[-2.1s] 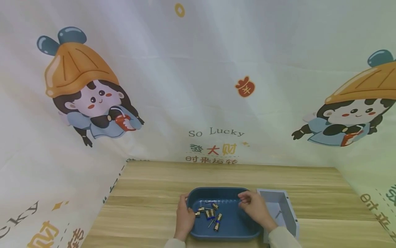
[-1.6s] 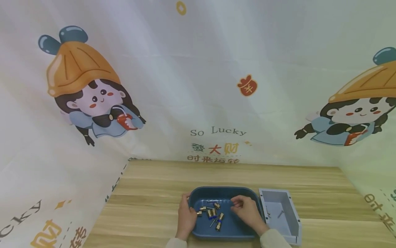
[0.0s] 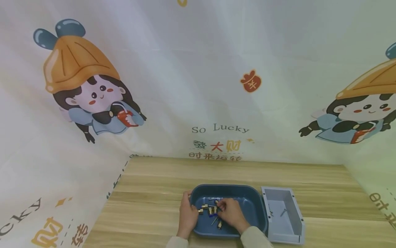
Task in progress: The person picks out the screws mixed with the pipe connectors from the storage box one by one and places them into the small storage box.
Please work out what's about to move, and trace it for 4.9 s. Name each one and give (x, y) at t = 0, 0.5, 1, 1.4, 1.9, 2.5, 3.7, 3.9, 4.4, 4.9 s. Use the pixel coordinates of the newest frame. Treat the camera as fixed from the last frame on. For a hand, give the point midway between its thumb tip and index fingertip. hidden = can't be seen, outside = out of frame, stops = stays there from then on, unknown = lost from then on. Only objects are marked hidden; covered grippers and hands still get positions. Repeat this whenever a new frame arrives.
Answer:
dark metal screw: hidden (216, 209) (216, 209) (218, 206) (228, 202) (244, 197) (267, 197) (268, 198) (270, 204) (271, 209)
right hand: (212, 204) (213, 205) (213, 204) (214, 203) (224, 199) (238, 194) (260, 194) (261, 195) (262, 201) (261, 204)

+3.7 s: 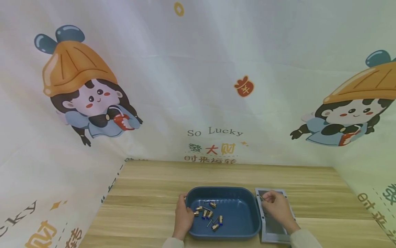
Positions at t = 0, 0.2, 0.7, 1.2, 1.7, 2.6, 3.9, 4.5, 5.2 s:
dark metal screw: (261, 198) (262, 199) (264, 205) (265, 210) (265, 210) hidden hidden (265, 210) (265, 210)
right hand: (254, 195) (255, 196) (256, 202) (256, 205) (255, 206) (257, 197) (238, 190) (224, 197) (214, 203)

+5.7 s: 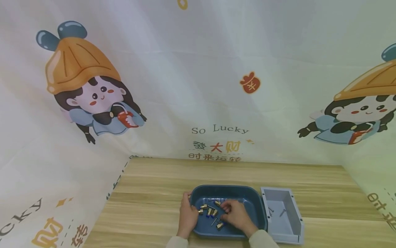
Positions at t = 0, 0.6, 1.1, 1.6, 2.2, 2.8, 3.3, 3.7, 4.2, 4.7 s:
dark metal screw: hidden hidden hidden (217, 217) (217, 216) (218, 210) (222, 208) (227, 205) (235, 202) (247, 198)
right hand: (215, 207) (215, 209) (214, 211) (215, 211) (214, 210) (215, 206) (219, 204) (222, 202) (229, 199) (241, 195)

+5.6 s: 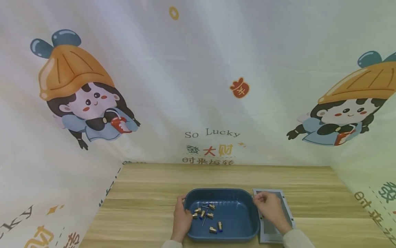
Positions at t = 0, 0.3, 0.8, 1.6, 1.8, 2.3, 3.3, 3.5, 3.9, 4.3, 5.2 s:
dark metal screw: (253, 197) (257, 198) (260, 202) (263, 209) (263, 209) (262, 208) hidden hidden hidden hidden (262, 208)
right hand: (246, 194) (251, 195) (254, 198) (256, 206) (255, 207) (256, 207) (254, 198) (253, 195) (251, 191) (243, 190) (225, 195)

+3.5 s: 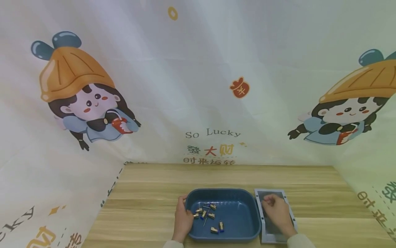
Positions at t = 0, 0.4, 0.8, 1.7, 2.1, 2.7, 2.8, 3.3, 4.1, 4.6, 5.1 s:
right hand: (255, 195) (252, 191) (244, 190) (226, 195) (220, 199) (207, 207) (205, 209) (200, 211) (202, 212) (202, 215) (204, 212)

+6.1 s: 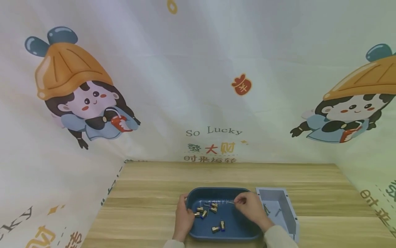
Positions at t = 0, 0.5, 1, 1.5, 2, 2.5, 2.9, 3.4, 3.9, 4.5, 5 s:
dark metal screw: (230, 202) (243, 199) (259, 196) (265, 201) (266, 208) (267, 210) (268, 209) hidden hidden hidden hidden
right hand: (228, 198) (240, 194) (254, 193) (260, 197) (258, 202) (259, 205) (258, 205) (258, 200) (256, 192) (244, 189) (231, 192)

